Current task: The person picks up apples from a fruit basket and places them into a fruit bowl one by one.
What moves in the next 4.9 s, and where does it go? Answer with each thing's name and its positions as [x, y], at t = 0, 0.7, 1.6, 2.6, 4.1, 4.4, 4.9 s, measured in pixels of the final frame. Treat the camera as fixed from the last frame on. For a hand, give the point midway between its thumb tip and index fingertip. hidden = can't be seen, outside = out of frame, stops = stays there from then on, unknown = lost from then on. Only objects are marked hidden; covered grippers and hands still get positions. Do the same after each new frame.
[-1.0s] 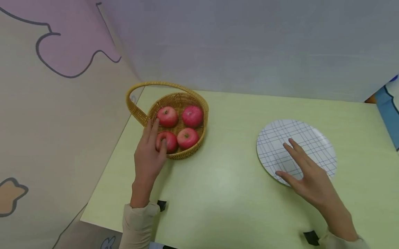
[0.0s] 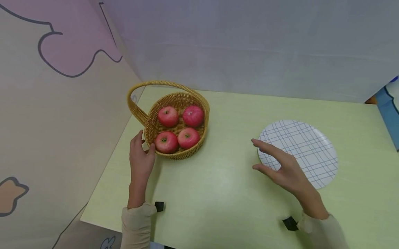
right hand: [253, 157] [234, 152] [194, 145] [169, 137] [163, 141] stops

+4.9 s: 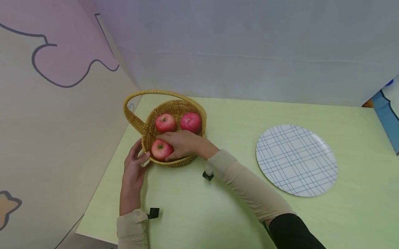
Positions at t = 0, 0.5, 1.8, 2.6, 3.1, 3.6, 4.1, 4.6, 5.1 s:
red apple: [162, 149] [163, 146] [190, 150] [223, 146] [242, 141] [263, 136] [283, 134] [301, 135] [314, 139]
right hand: [160, 148] [160, 145] [189, 152] [221, 148] [240, 141] [260, 138] [281, 135] [300, 134] [315, 137]

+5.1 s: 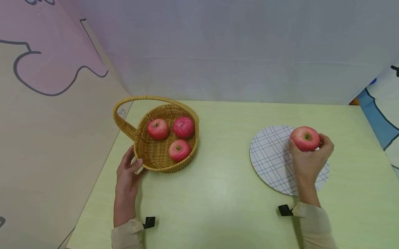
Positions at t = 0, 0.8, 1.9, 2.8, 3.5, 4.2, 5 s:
right hand: [306, 136] [307, 139] [310, 137] [300, 137] [277, 145] [254, 145] [224, 148]

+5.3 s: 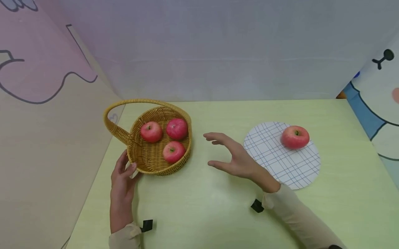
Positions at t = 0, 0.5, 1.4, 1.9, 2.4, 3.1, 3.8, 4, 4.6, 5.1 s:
right hand: [207, 150] [192, 149] [164, 139] [154, 132] [145, 130] [145, 127] [147, 129] stops

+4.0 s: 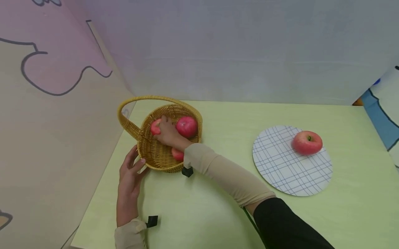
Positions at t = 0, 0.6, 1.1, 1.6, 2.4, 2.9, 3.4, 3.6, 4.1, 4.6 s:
red apple: [160, 127] [157, 126] [157, 128] [158, 132] [165, 142] [179, 147] [193, 145] [199, 145] [216, 140] [238, 135]
right hand: [156, 127] [154, 126] [155, 127] [156, 131] [163, 142] [176, 147] [190, 146] [197, 146] [214, 141] [237, 135]

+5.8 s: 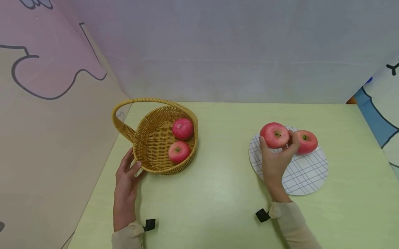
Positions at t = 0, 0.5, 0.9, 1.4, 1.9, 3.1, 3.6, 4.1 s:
right hand: [275, 133] [277, 135] [274, 135] [272, 136] [272, 136] [274, 137] [276, 133] [263, 136]

